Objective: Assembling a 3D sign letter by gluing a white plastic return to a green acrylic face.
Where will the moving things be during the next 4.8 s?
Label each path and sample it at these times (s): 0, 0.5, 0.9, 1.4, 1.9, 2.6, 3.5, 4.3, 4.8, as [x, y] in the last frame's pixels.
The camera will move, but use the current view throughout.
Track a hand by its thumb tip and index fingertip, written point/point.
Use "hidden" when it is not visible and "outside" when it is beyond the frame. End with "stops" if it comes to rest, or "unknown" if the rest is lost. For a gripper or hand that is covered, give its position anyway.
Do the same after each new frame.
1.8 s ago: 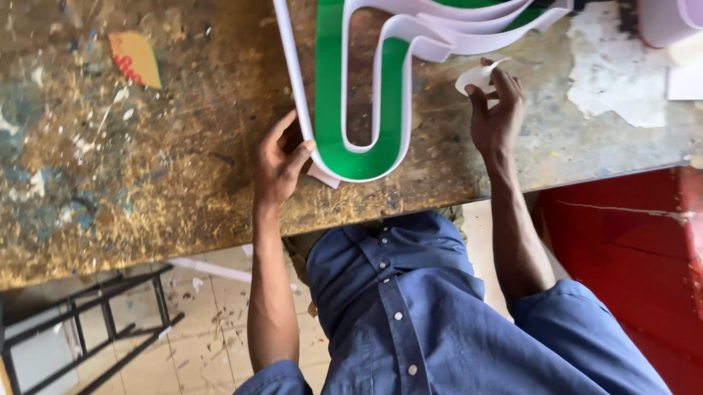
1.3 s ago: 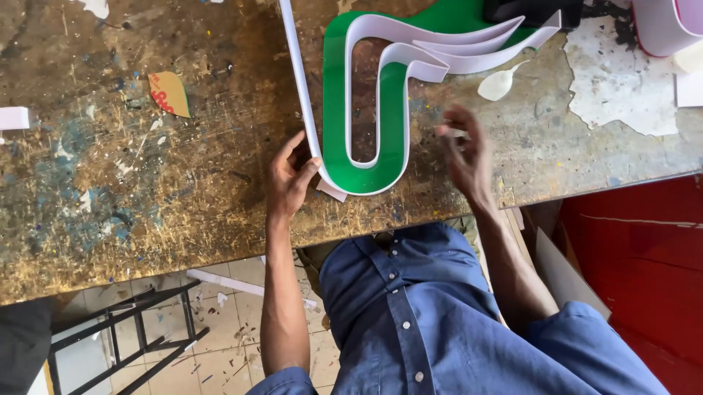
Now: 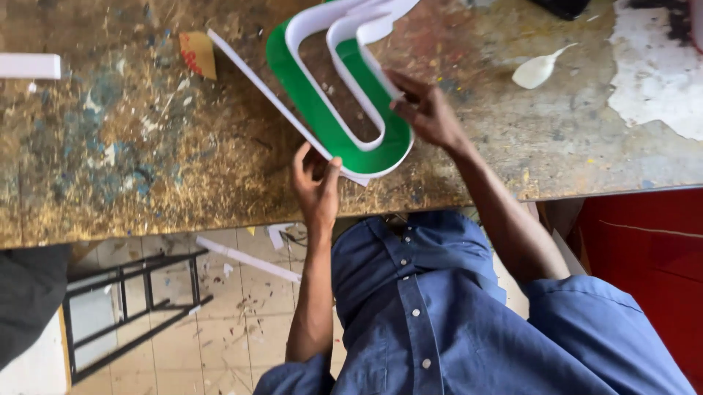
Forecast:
white glue squeeze bottle: [535, 71] [535, 71] [535, 71] [535, 71] [535, 71] [535, 71] [535, 71] [535, 71] [465, 65]
green acrylic letter with white returns: [349, 75] [349, 86] [331, 102] [340, 113] [342, 119] [342, 121] [342, 120] [345, 110] [343, 106]
left hand: [337, 160]/[312, 143] [341, 155]/[310, 138] [343, 154]/[313, 132] [330, 142]/[296, 124] [336, 143]/[302, 118] stops
right hand: [390, 104]/[385, 70] [396, 92]/[394, 58] [352, 146]/[350, 117] [356, 167]/[357, 164] [357, 169]/[360, 166] [357, 169]/[361, 165] [357, 169]/[358, 168] [509, 88]/[543, 73] [466, 77]/[466, 48]

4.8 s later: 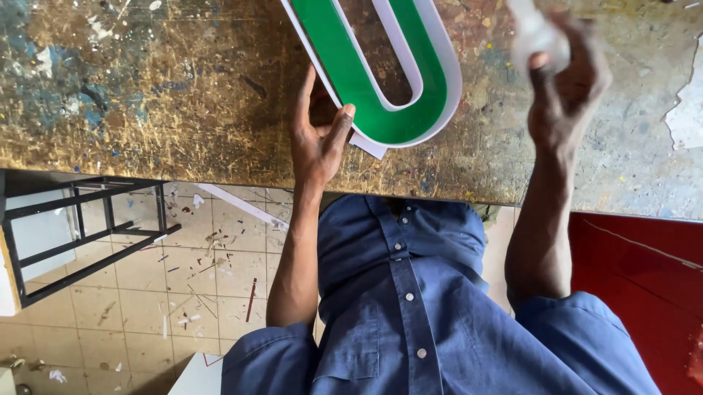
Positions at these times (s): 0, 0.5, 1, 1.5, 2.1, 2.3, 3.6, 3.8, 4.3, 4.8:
white glue squeeze bottle: [538, 42] [434, 95] [399, 103] [400, 104] [412, 114] [433, 111] [551, 60] stops
green acrylic letter with white returns: [368, 60] [358, 55] [353, 48] [354, 49] [352, 48] [350, 50] outside outside [323, 54] [343, 56]
left hand: [348, 109]/[312, 70] [346, 116]/[310, 75] [346, 120]/[310, 78] [345, 122]/[310, 82] [346, 122]/[310, 81] [346, 121]/[311, 81] [350, 110]/[311, 66] [352, 117]/[310, 74] [339, 165]/[311, 142] [357, 148]/[378, 136]
right hand: [541, 63]/[549, 18] [416, 117]/[436, 80] [374, 119]/[389, 91] [377, 120]/[389, 93] [389, 135]/[400, 106] [414, 130]/[429, 101] [438, 91]/[452, 46] [440, 99]/[443, 49] [425, 72]/[408, 32] [443, 48]/[418, 17]

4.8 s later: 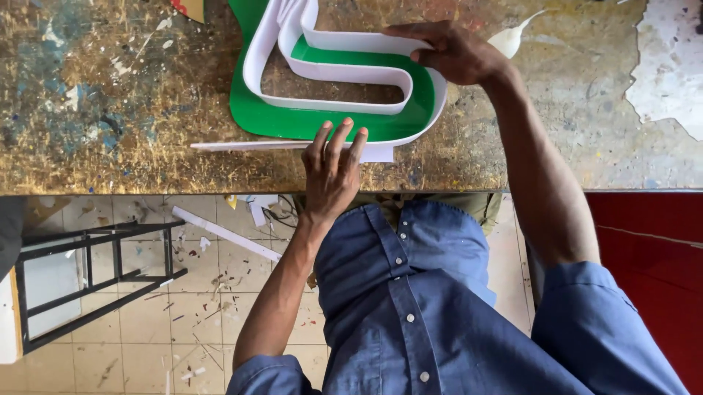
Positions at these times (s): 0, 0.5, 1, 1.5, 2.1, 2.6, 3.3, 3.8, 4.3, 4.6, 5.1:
green acrylic letter with white returns: [327, 66] [329, 59] [337, 41] [337, 43] [338, 40] [336, 42] [341, 85] [372, 107] [389, 122] [386, 116] [385, 115]
small white plastic shim: [378, 154] [378, 154] [391, 141] [394, 141] [390, 142] [399, 144] stops
left hand: [347, 148]/[364, 132] [350, 146]/[360, 140] [368, 131]/[371, 124] [367, 134]/[366, 128] [363, 130]/[362, 124] [360, 133]/[362, 130] [369, 123]/[367, 121] [372, 123]/[367, 125] [365, 130]/[367, 124] [369, 123]/[368, 121] [381, 124]/[371, 115]
right hand: [413, 53]/[388, 29] [467, 72]/[460, 77] [394, 177]/[386, 164] [407, 160]/[409, 163] [384, 170]/[377, 156] [414, 117]/[414, 114] [408, 113]/[419, 124] [401, 117]/[418, 128] [408, 121]/[419, 130] [402, 121]/[418, 129] [398, 115]/[420, 127]

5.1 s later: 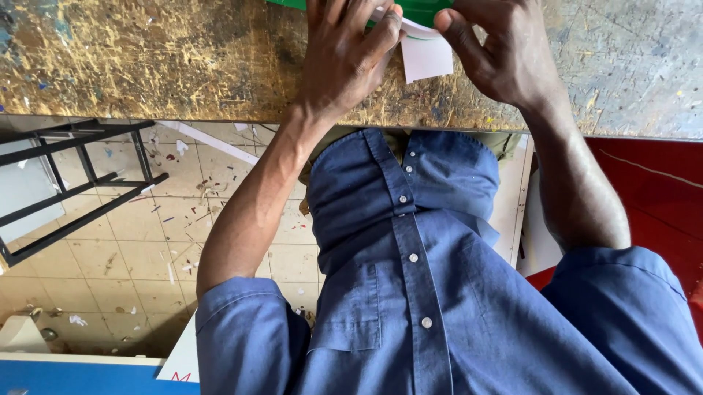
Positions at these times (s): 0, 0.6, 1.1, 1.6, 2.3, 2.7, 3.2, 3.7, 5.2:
green acrylic letter with white returns: [415, 13] outside outside outside outside outside outside outside outside
small white plastic shim: [427, 58] [427, 58] [427, 58] [427, 58] [427, 58] [427, 58] [427, 58] [425, 55] [407, 51]
left hand: [403, 25]/[394, 11] [393, 17]/[393, 15] [386, 23]/[389, 23] [388, 27]/[391, 21] [384, 29]/[393, 27] [386, 32]/[392, 32] [383, 31]/[388, 33] [385, 27]/[387, 39] [390, 35]/[393, 39]
right hand: [441, 20]/[466, 39] [430, 22]/[460, 36] [426, 27]/[451, 28] [428, 32]/[452, 38] [430, 29]/[451, 33] [428, 25]/[457, 37] [470, 24]/[479, 16] [432, 87]/[426, 75] outside

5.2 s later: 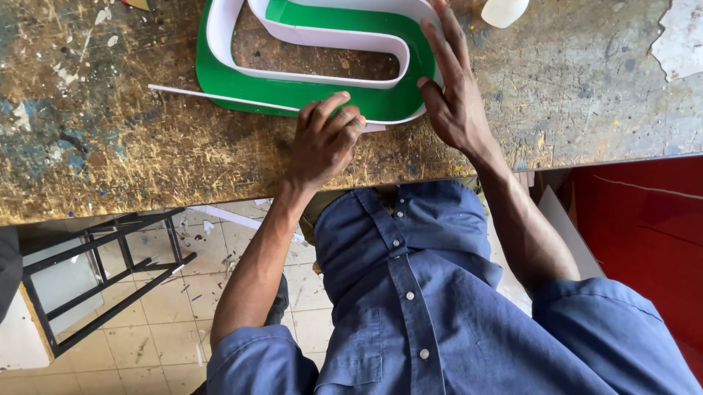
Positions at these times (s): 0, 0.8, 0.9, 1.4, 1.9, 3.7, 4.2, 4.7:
white glue squeeze bottle: [504, 11] [504, 11] [504, 11] [504, 11] [504, 11] outside [402, 39] [404, 22]
green acrylic letter with white returns: [308, 42] [312, 22] [314, 22] [296, 30] [298, 29] hidden [289, 24] [294, 29]
right hand: [428, 81]/[423, 26] [422, 72]/[410, 42] [422, 71]/[410, 43] [413, 82]/[404, 48] [472, 71]/[482, 43] outside [409, 59]/[382, 40] [415, 18]/outside

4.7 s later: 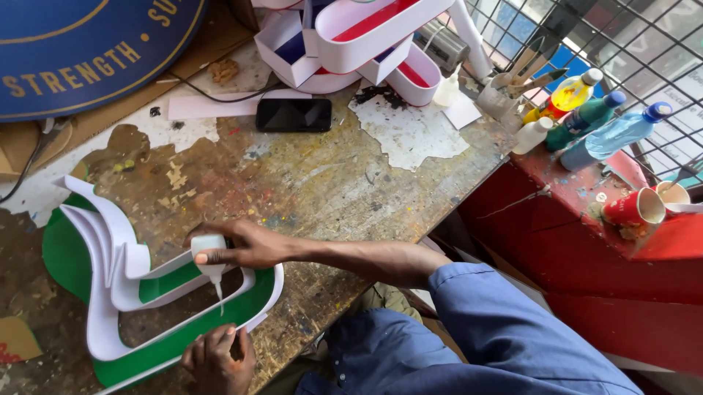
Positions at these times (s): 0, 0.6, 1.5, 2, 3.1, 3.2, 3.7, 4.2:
white glue squeeze bottle: [210, 256] [203, 278] [203, 287] [203, 294] [201, 290] [200, 289] [207, 230] [239, 185]
green acrylic letter with white returns: [152, 296] [164, 292] [173, 289] [170, 290] [173, 289] [172, 288] [161, 289] [147, 300]
left hand: [240, 327]/[231, 332] [242, 329]/[238, 333] [244, 332]/[243, 338] [248, 333]/[247, 336] [252, 333]/[250, 337] [252, 333]/[250, 337] [245, 329]/[243, 335] [236, 327]/[232, 341]
right hand: [202, 258]/[186, 240] [204, 293]/[185, 271] [203, 309]/[193, 294] [207, 313]/[194, 297] [203, 310]/[191, 297] [203, 307]/[190, 296] [204, 239]/[216, 211] [241, 195]/[233, 181]

